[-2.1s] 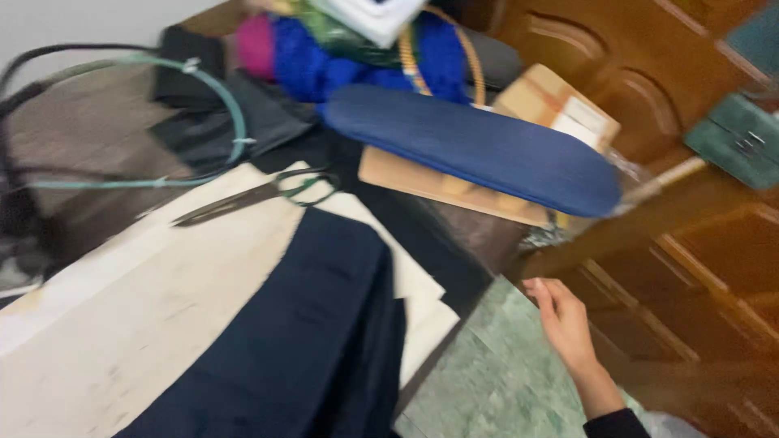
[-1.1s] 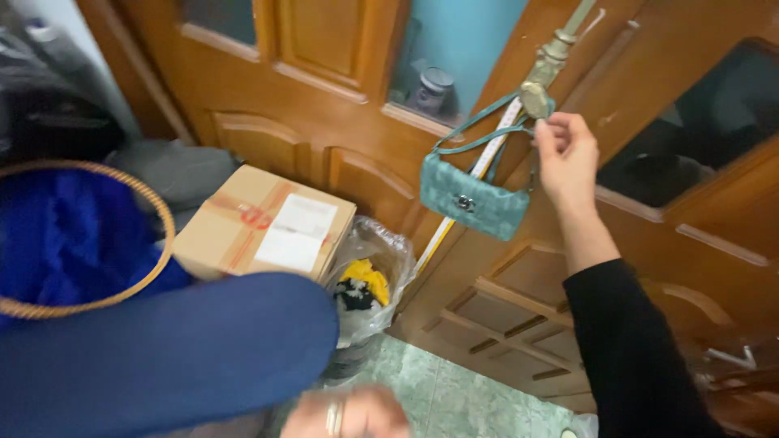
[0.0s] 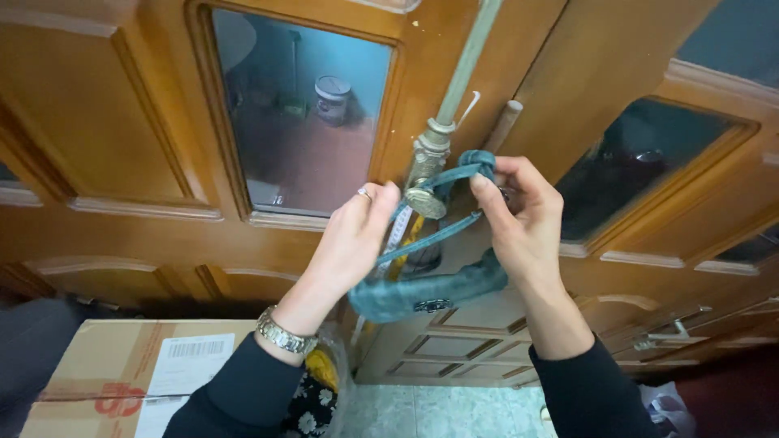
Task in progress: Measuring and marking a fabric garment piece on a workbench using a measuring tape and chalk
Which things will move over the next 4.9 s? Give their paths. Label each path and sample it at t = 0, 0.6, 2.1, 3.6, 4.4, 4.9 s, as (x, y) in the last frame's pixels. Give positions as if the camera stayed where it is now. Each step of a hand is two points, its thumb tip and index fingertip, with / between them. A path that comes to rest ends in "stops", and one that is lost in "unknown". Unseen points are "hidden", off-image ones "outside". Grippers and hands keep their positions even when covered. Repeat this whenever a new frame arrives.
teal handbag: (428, 292) (437, 274) (461, 350) (399, 310) hidden hidden
yellow and white measuring tape: (402, 229) (402, 239) (358, 272) (313, 333) outside outside
left hand: (395, 189)/(393, 213) (453, 174)/(442, 186) (405, 183)/(394, 217) (314, 292)/(321, 283) unknown
right hand: (475, 177)/(478, 165) (477, 218)/(484, 205) (473, 310)/(500, 302) (436, 294)/(424, 293) outside outside

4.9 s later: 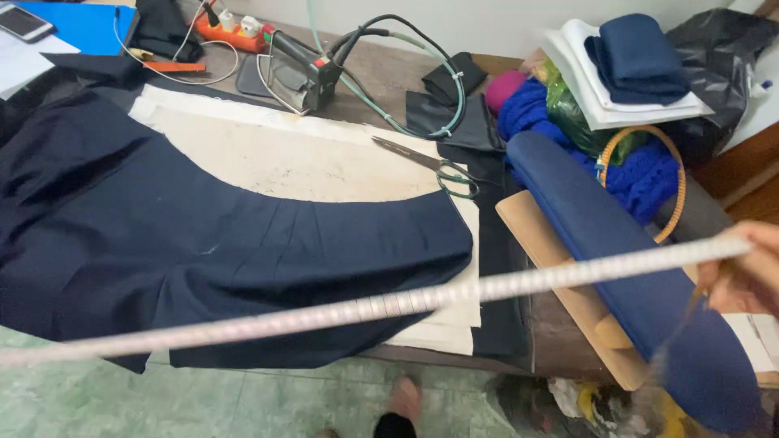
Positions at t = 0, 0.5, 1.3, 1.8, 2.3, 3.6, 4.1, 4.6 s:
yellow and white measuring tape: (383, 305) (419, 201) (424, 212) (414, 220) (403, 234) (448, 202) (432, 164) (402, 170)
blue padded sleeve ironing board: (627, 274) (627, 274) (599, 244) (545, 233) stops
right hand: (718, 268)/(704, 281) (599, 31)/(584, 43) (630, 222)/(621, 244) (443, 166)/(444, 151) (433, 158)/(431, 145) (539, 181)/(535, 188) (359, 209)/(350, 210) (283, 216)/(277, 201)

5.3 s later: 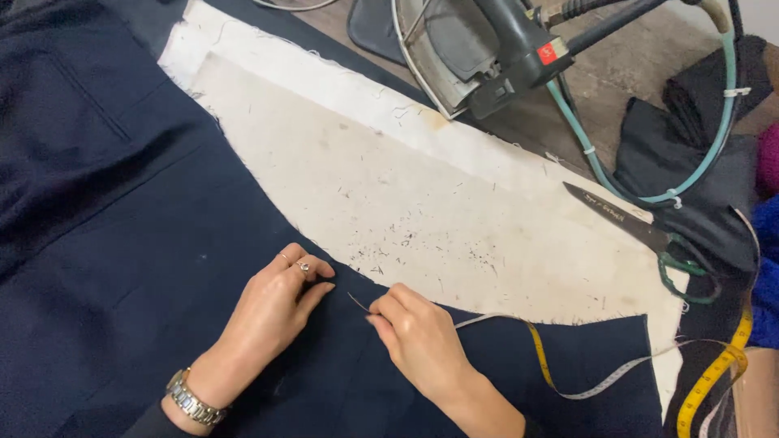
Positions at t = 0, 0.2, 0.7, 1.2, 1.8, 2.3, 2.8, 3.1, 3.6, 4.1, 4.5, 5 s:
yellow and white measuring tape: (596, 389) (587, 382) (563, 369) (563, 366) (560, 368) (559, 367) (562, 367) (566, 367) stops
right hand: (371, 315)/(376, 317) (359, 290)/(356, 295) (350, 280)/(357, 295) (351, 277)/(358, 294) (348, 281)/(353, 292) stops

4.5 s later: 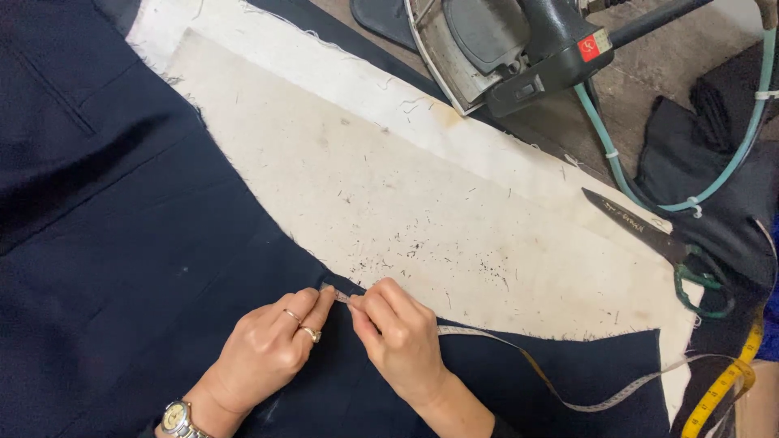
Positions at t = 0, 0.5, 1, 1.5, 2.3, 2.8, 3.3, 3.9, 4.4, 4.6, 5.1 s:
left hand: (317, 303)/(332, 284) (319, 306)/(331, 286) (317, 298)/(331, 283) (317, 298)/(330, 283) (316, 298)/(330, 283) (315, 302)/(330, 284) (315, 309)/(329, 288) (309, 297)/(320, 299) (312, 296)/(326, 292) (311, 299)/(327, 292) (321, 289)/(329, 286)
right hand: (354, 298)/(365, 315) (353, 299)/(364, 315) (354, 298)/(363, 313) (354, 299)/(363, 314) (354, 298)/(363, 313) (364, 323)/(373, 316) (373, 309)/(375, 313) (382, 305)/(381, 314) stops

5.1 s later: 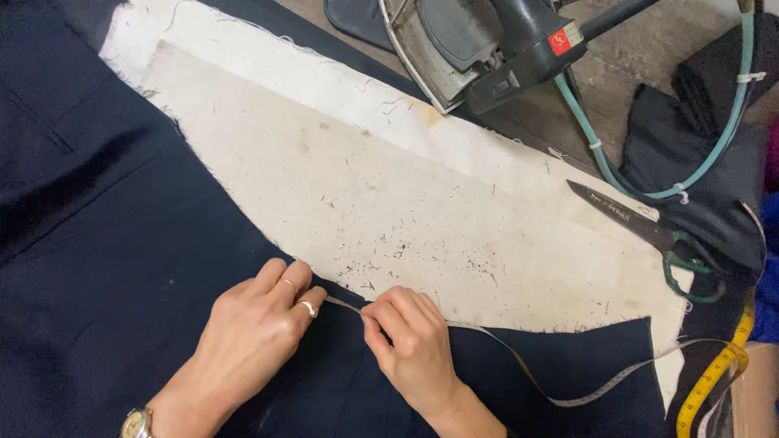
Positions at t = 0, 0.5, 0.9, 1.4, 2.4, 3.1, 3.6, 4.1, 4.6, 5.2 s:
yellow and white measuring tape: (600, 393) (602, 392) (608, 388) (612, 383) (615, 384) (622, 384) stops
left hand: (308, 296)/(315, 293) (348, 306)/(343, 311) (352, 307)/(350, 306) (353, 313)/(353, 305) (351, 307)/(351, 303) (384, 314)/(385, 310) (386, 314)/(386, 312) (387, 319)/(388, 309) (385, 321)/(385, 311) (415, 324)/(413, 319)
right hand: (368, 311)/(368, 317) (370, 311)/(370, 321) (375, 324)/(382, 307) (405, 319)/(407, 323) (408, 318)/(409, 324) (409, 316)/(411, 322) (437, 335)/(443, 324) (440, 325)/(444, 331) stops

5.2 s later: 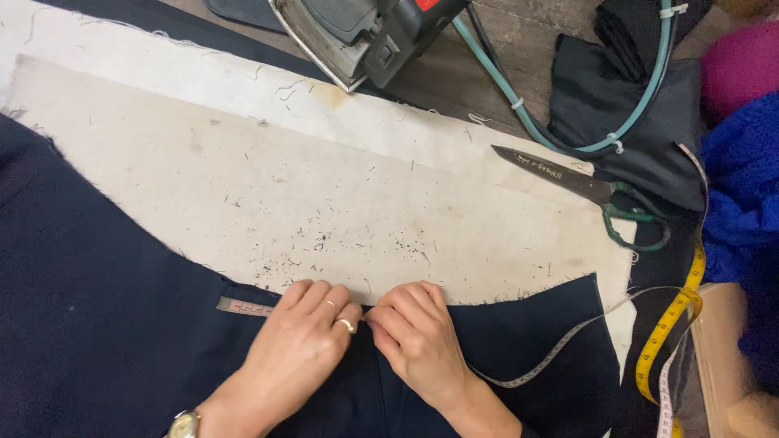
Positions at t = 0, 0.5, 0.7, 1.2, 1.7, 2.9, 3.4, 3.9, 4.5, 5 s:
yellow and white measuring tape: (557, 347) (561, 342) (562, 342) (566, 338) (567, 339) (581, 334) (594, 332) stops
left hand: (349, 318)/(348, 313) (360, 318)/(354, 315) (357, 315)/(355, 313) (356, 316)/(354, 312) (356, 319)/(354, 312) (410, 315)/(404, 317) (409, 319)/(403, 317) (408, 317)/(402, 317) (408, 317)/(403, 316) (415, 321)/(408, 319)
right hand: (370, 314)/(373, 320) (393, 329)/(401, 309) (415, 324)/(420, 324) (418, 317)/(420, 320) (418, 316)/(421, 319) (461, 325)/(465, 323) (468, 315)/(469, 316) stops

